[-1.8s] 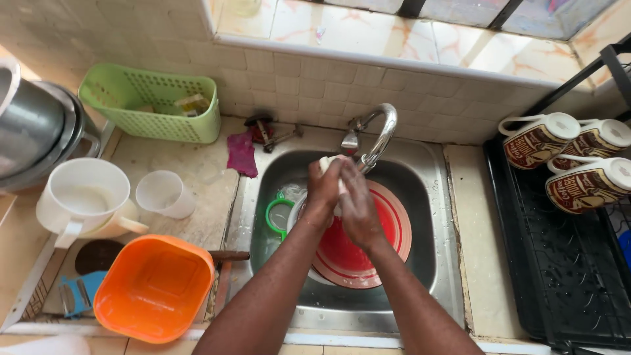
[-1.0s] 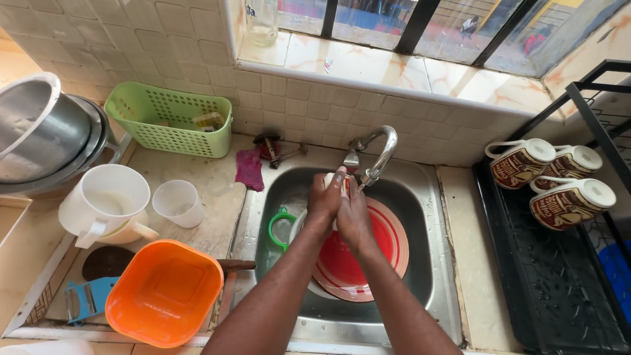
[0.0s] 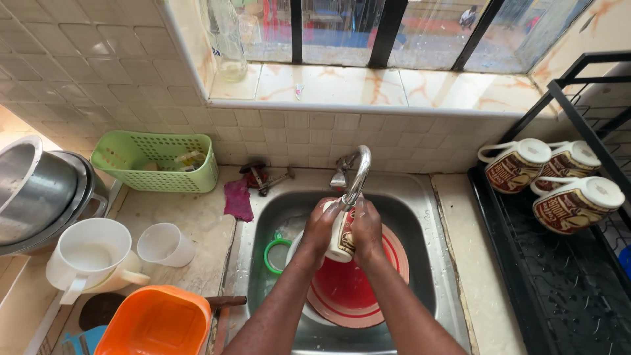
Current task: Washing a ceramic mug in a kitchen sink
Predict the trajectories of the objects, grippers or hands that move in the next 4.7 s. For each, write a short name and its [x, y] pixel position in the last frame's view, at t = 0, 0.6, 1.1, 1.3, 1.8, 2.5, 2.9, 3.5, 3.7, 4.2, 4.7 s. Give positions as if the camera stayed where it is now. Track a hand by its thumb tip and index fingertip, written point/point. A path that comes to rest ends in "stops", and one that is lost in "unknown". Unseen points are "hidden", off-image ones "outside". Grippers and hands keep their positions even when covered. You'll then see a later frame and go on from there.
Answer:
cream and brown printed ceramic mug: [341, 231] [337, 226] [335, 213] [333, 208] [336, 204] [339, 216] [339, 215] [337, 212] [338, 214] [336, 211] [333, 211]
left hand: [342, 201]/[346, 200] [323, 191]/[332, 199] [307, 200]/[315, 192] [308, 200]/[316, 192] [331, 192]/[324, 181] [337, 194]/[346, 186] [331, 194]/[336, 191] [325, 191]/[347, 204] [325, 188]/[348, 204] [322, 191]/[344, 204] [309, 187]/[340, 203]
right hand: [340, 204]/[343, 197] [343, 203]/[342, 202] [340, 199]/[339, 196] [339, 202]/[337, 190] [333, 197]/[350, 184] [351, 193]/[346, 202] [340, 198]/[346, 193] [328, 205]/[334, 189] [329, 200]/[331, 190] [317, 232]/[327, 189] [333, 201]/[346, 180]

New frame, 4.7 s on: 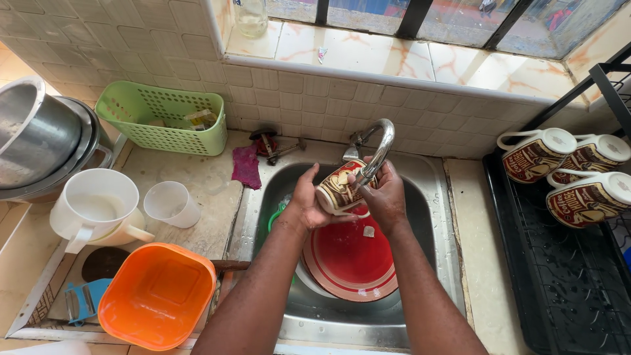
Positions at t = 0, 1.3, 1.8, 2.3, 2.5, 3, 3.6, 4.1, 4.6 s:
cream and brown printed ceramic mug: [344, 187] [328, 183] [332, 186] [331, 187] [332, 188] [336, 187] [336, 193] stops
left hand: [321, 162]/[351, 181] [317, 154]/[321, 166] [326, 160]/[328, 169] [324, 159]/[321, 164] [325, 161]/[328, 169] [327, 167]/[328, 171] [324, 167]/[324, 167] [323, 171]/[319, 164] [333, 167]/[328, 171]
right hand: [347, 178]/[362, 157] [325, 207]/[319, 199] [319, 206]/[317, 200] [315, 206]/[316, 194] [333, 214]/[329, 210] [332, 216]/[327, 209] [329, 218]/[324, 210] [326, 219]/[326, 191] [329, 221]/[327, 222]

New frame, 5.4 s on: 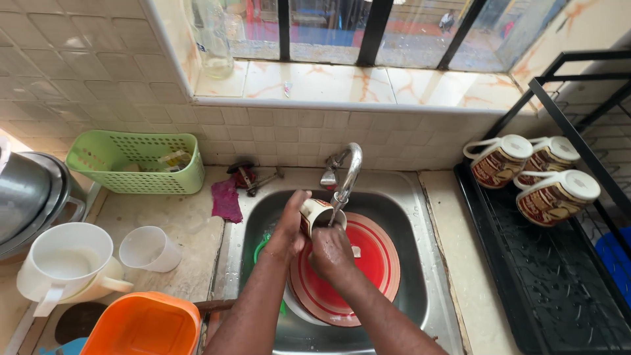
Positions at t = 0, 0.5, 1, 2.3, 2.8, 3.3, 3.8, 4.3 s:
left hand: [315, 189]/[321, 198] [318, 198]/[316, 193] [326, 199]/[315, 195] [323, 199]/[311, 199] [313, 191]/[311, 198] [316, 199]/[319, 206] [304, 195]/[305, 204] [303, 194]/[305, 202]
right hand: [321, 247]/[318, 246] [322, 241]/[319, 239] [312, 239]/[313, 226] [308, 237]/[305, 218] [307, 227]/[315, 226] [319, 236]/[326, 227] [317, 241]/[324, 235] [319, 236]/[320, 232]

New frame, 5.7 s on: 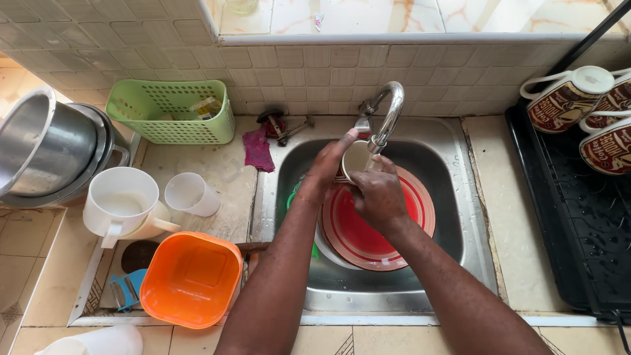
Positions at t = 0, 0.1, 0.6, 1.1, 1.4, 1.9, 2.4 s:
cream and brown printed ceramic mug: [359, 163] [361, 161] [358, 151] [377, 153] [391, 151] [558, 152] [587, 147]
left hand: [370, 132]/[368, 148] [366, 140]/[363, 145] [353, 155]/[367, 153] [374, 162]/[375, 158] [378, 160]/[384, 162] [367, 160]/[377, 156] [368, 162]/[375, 162]
right hand: [348, 188]/[350, 181] [349, 184]/[351, 177] [386, 149]/[397, 135] [386, 141]/[393, 138] [398, 138]/[412, 138] [543, 140]/[611, 125] [566, 147]/[630, 116]

